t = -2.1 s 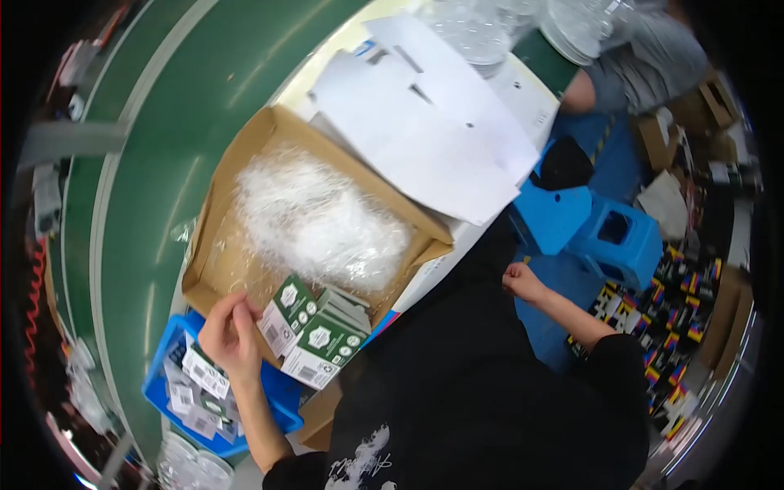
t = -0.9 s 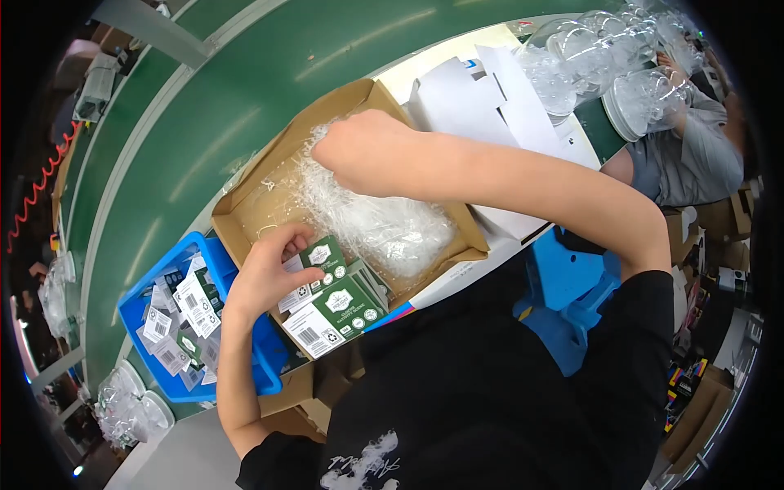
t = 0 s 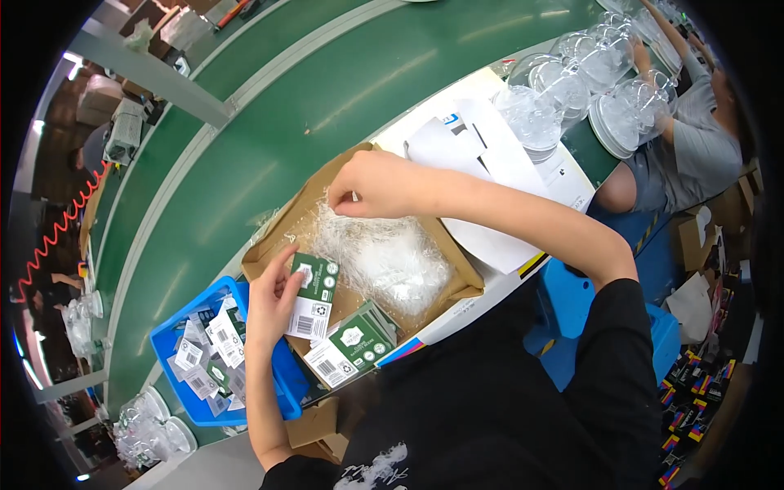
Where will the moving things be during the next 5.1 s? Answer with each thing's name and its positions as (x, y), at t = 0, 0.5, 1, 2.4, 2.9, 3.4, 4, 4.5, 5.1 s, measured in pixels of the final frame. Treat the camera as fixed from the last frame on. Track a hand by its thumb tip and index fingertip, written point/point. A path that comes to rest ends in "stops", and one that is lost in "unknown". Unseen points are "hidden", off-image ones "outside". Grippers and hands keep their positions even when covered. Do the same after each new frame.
green and white paper hang tag: (311, 296) (290, 299) (315, 260) (289, 269) hidden hidden hidden (278, 238) (286, 266)
thin clear plastic tag fastener: (327, 206) (242, 221) hidden hidden hidden hidden hidden hidden (304, 247)
left hand: (300, 279)/(293, 249) (283, 282)/(269, 261) (305, 276)/(291, 233) (265, 267)/(254, 249) (280, 224)/(280, 212) (281, 222)/(283, 214) (293, 236)/(296, 233) (285, 266)/(288, 266) (288, 270)/(272, 252)
right hand: (344, 207)/(343, 204) (255, 230)/(262, 233) (309, 232)/(308, 233) (294, 265)/(299, 263) (285, 232)/(280, 223) (295, 255)/(299, 241) (291, 260)/(294, 256) (303, 271)/(304, 270) (309, 256)/(314, 253)

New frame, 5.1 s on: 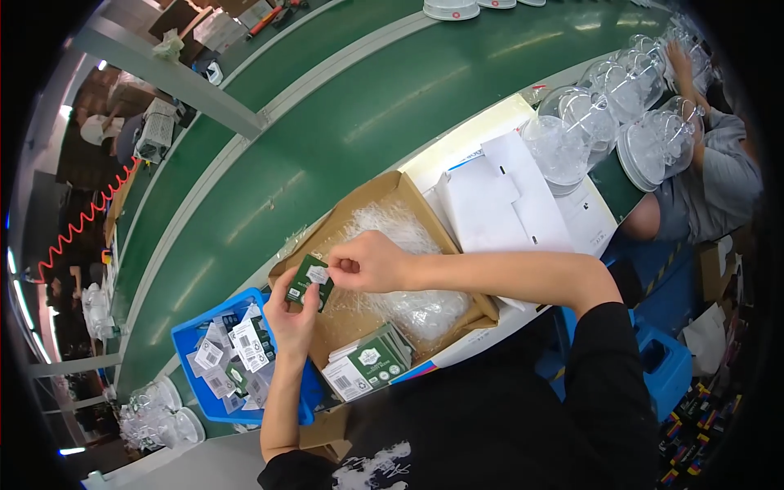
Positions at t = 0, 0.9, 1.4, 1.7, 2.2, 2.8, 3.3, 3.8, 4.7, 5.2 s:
green and white paper hang tag: (311, 283) (315, 285) (311, 286) (320, 286) (329, 303) hidden hidden hidden hidden hidden
left hand: (313, 286)/(299, 267) (315, 288)/(310, 274) (315, 289)/(311, 275) (326, 291)/(324, 274) (307, 280)/(314, 288) (309, 276)/(311, 276) (288, 278)/(291, 279) (289, 272)/(291, 272) (301, 270)/(302, 266) (309, 294)/(316, 297)
right hand: (334, 274)/(339, 271) (333, 265)/(337, 262) (330, 268)/(335, 266) (334, 267)/(340, 267) (327, 290)/(327, 283) (326, 283)/(318, 277) (327, 292)/(317, 286) (324, 279)/(317, 277) (320, 284)/(317, 274) (315, 280)/(314, 272)

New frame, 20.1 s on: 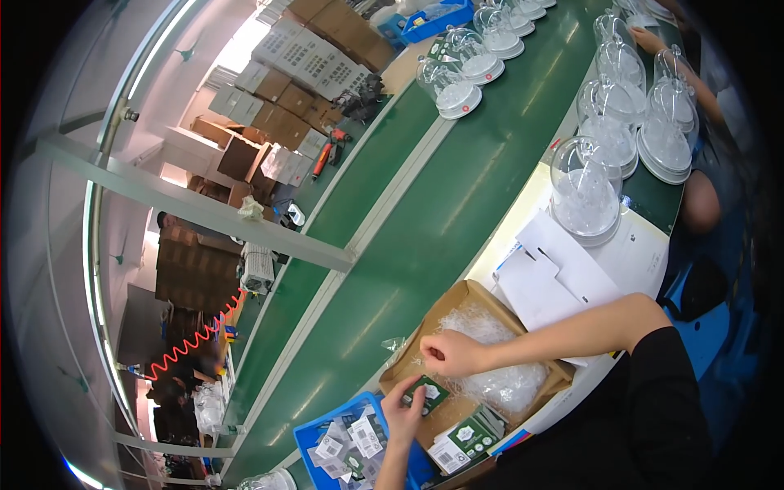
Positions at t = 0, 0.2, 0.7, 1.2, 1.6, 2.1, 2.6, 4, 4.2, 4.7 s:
green and white paper hang tag: (426, 394) (429, 398) (428, 396) (434, 398) (433, 395) (433, 395) (433, 392) (442, 396) (442, 400) (437, 394)
left hand: (423, 387)/(418, 377) (425, 388)/(420, 377) (424, 388)/(420, 377) (426, 389)/(424, 377) (425, 388)/(421, 375) (426, 388)/(420, 372) (426, 387)/(414, 366) (436, 393)/(432, 378) (437, 396)/(433, 381) (431, 389)/(424, 372)
right hand: (429, 363)/(437, 359) (433, 381)/(439, 373) (428, 362)/(436, 357) (432, 376)/(436, 370) (430, 371)/(435, 364) (431, 374)/(435, 367) (431, 373)/(435, 366) (428, 366)/(435, 362) stops

